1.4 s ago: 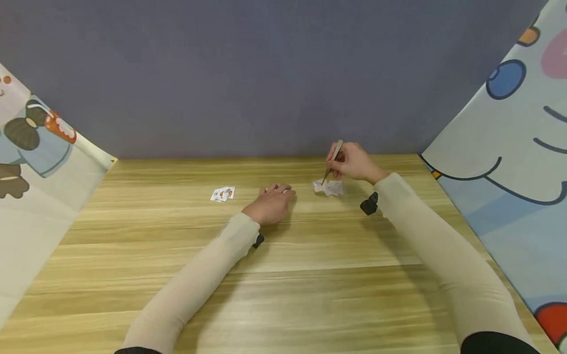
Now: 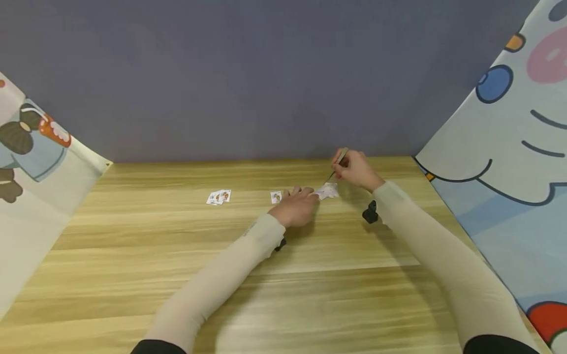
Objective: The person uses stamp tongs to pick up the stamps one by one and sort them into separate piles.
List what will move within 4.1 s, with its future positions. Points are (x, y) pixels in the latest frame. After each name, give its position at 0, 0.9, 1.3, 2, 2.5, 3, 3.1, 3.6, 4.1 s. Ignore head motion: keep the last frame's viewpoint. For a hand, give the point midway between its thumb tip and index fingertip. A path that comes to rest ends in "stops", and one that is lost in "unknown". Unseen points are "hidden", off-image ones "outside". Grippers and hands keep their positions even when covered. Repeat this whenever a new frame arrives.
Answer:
metal stamp tongs: (336, 166) (295, 180) (289, 175) (288, 173) (277, 169) (246, 172) (240, 175) (246, 180) (260, 194)
small white postage stamp: (276, 198) (276, 198) (276, 198) (277, 194) (262, 188) (232, 197) (232, 198) (231, 202) (223, 205)
left hand: (317, 206) (274, 209) (273, 211) (271, 210) (249, 198) (225, 192) (222, 194) (223, 207) (219, 208)
right hand: (336, 166) (296, 178) (288, 177) (286, 175) (274, 170) (244, 172) (238, 173) (244, 179) (262, 192)

